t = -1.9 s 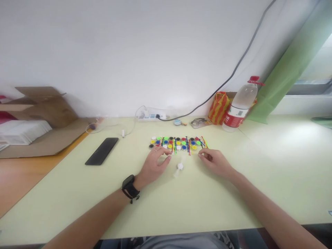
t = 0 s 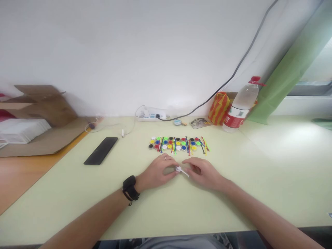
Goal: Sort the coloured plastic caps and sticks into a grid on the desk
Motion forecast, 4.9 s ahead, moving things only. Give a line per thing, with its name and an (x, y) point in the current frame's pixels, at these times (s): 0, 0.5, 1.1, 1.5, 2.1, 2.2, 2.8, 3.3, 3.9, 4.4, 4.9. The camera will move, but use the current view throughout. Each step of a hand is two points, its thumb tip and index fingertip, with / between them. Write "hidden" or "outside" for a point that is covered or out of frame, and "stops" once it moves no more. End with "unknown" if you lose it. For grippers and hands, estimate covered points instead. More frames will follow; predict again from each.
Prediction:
yellow plastic stick: (205, 143) (205, 143) (205, 143) (205, 143) (205, 143) (205, 144) (205, 144) (210, 145) (209, 146) (203, 146) (201, 149)
left hand: (179, 172)/(182, 169) (182, 171)/(181, 170) (181, 171)/(179, 170) (174, 158)/(176, 155) (168, 153)/(170, 153) (169, 154)/(170, 154) stops
right hand: (186, 170)/(183, 166) (182, 170)/(180, 170) (182, 170)/(181, 171) (192, 158)/(195, 168) (209, 147)/(208, 147) (209, 148)/(208, 148) (208, 151)/(209, 154) (216, 147)/(215, 149) (213, 149)/(212, 147) (209, 149)/(206, 149) (208, 153)/(203, 152)

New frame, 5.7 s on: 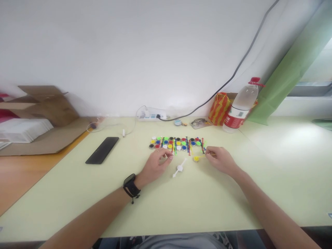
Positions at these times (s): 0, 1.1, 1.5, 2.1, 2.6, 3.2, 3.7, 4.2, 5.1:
white cap and stick spinner: (180, 168) (199, 168) (226, 147) (221, 148) stops
yellow plastic stick: (203, 155) (203, 163) (221, 145) (179, 161) (181, 163) (184, 164) (182, 166) stops
yellow plastic cap: (196, 159) (179, 164) (179, 163) (180, 164) (181, 165) stops
left hand: (172, 157)/(173, 157) (176, 165)/(182, 165) (177, 168)/(183, 162) (177, 164)/(179, 160) (176, 164)/(178, 166) (179, 173)/(184, 170) (179, 172)/(183, 159) (172, 160)/(176, 152) (171, 158)/(174, 151)
right hand: (209, 156)/(209, 159) (201, 168)/(208, 171) (218, 146)/(221, 151) (185, 163)/(186, 163) (187, 162)/(189, 159) (186, 163)/(189, 162) (190, 163)/(189, 156) (204, 147)/(210, 161) (202, 155)/(200, 152)

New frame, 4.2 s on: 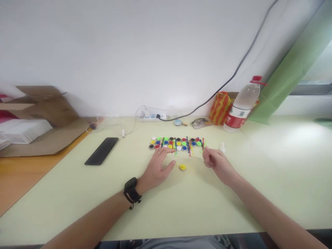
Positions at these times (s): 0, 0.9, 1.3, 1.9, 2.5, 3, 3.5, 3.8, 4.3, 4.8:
green plastic stick: hidden hidden (205, 147) (205, 146) (208, 148) (215, 147) (217, 144) (222, 138) (211, 143) (209, 144)
right hand: (205, 147)/(211, 162) (203, 155)/(201, 153) (205, 154)/(205, 152) (207, 153)/(206, 150) (207, 151)/(208, 151) (216, 149)/(210, 146) (214, 144)/(208, 142) (220, 139)/(215, 148) (211, 145)/(208, 145) (213, 148)/(209, 146)

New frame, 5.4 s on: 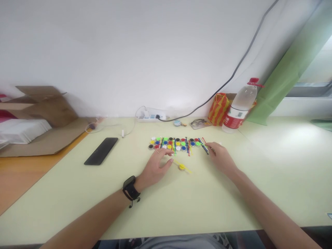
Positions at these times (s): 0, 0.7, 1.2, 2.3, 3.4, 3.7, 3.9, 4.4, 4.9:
green plastic cap: (198, 144) (189, 159) (185, 160) (180, 168) stops
green plastic stick: (204, 145) (195, 158) (191, 160) (175, 166) (179, 168) (183, 166) (183, 167) (182, 168) (180, 168)
left hand: (171, 160)/(174, 154) (176, 167)/(179, 163) (177, 169)/(186, 161) (179, 171)/(183, 164) (175, 169)/(179, 170) (178, 172)/(183, 170) (178, 175)/(181, 172) (180, 178)/(181, 173) (179, 174)/(182, 162)
right hand: (210, 149)/(204, 147) (204, 158)/(199, 159) (199, 160)/(192, 163) (209, 150)/(205, 150) (191, 169)/(187, 172) (192, 168)/(188, 171) (191, 168)/(187, 171) (192, 170)/(188, 172) (189, 167)/(187, 160)

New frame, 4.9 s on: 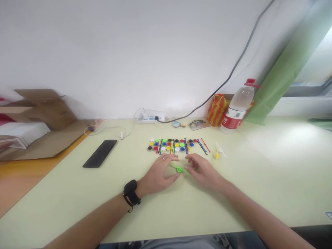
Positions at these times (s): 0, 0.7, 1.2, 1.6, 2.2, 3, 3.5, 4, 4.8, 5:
green plastic cap: (179, 170) (179, 170) (179, 170) (179, 170) (179, 170) (179, 170) (179, 170) (179, 169) (174, 158) (174, 158)
green plastic stick: (177, 168) (177, 168) (177, 168) (177, 168) (177, 168) (177, 168) (177, 168) (177, 171) (174, 158) (174, 159)
blue plastic stick: (202, 146) (202, 146) (202, 146) (202, 146) (203, 145) (204, 141) (201, 164) (191, 172) (192, 161) (194, 159)
left hand: (178, 175)/(181, 163) (169, 160)/(173, 154) (169, 159)/(172, 154) (169, 160)/(172, 155) (169, 160)/(172, 155) (169, 159)/(172, 155) (169, 160)/(172, 155) (171, 160)/(173, 155) stops
right hand: (188, 168)/(186, 161) (198, 160)/(197, 174) (201, 151)/(200, 154) (207, 147)/(203, 146) (207, 147)/(205, 149) (208, 141)/(208, 144) (194, 155)/(187, 153) (182, 171)/(181, 170) (188, 161)/(183, 147) (187, 161)/(181, 157)

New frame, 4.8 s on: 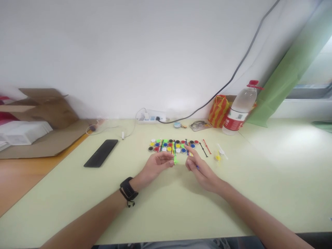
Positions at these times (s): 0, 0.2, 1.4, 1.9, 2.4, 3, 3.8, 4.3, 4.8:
green plastic cap: (175, 160) (176, 160) (179, 166) (177, 163) (179, 166) (178, 165) (179, 165) stops
green plastic stick: (175, 160) (175, 161) (178, 170) (177, 164) (179, 166) (178, 170) (179, 166) (179, 168) (180, 171)
blue plastic stick: (196, 165) (197, 163) (194, 167) (200, 168) (196, 172) stops
left hand: (174, 163)/(174, 158) (174, 162)/(173, 157) (178, 169)/(178, 163) (176, 166)/(174, 161) (177, 169)/(177, 165) (177, 164)/(177, 163) (178, 166)/(179, 163) (178, 167)/(179, 165) (179, 169)/(180, 166)
right hand: (190, 162)/(184, 148) (189, 162)/(183, 158) (187, 164)/(183, 164) (191, 172)/(195, 181) (183, 169)/(186, 173) (187, 168)/(183, 156) (183, 171)/(186, 172) stops

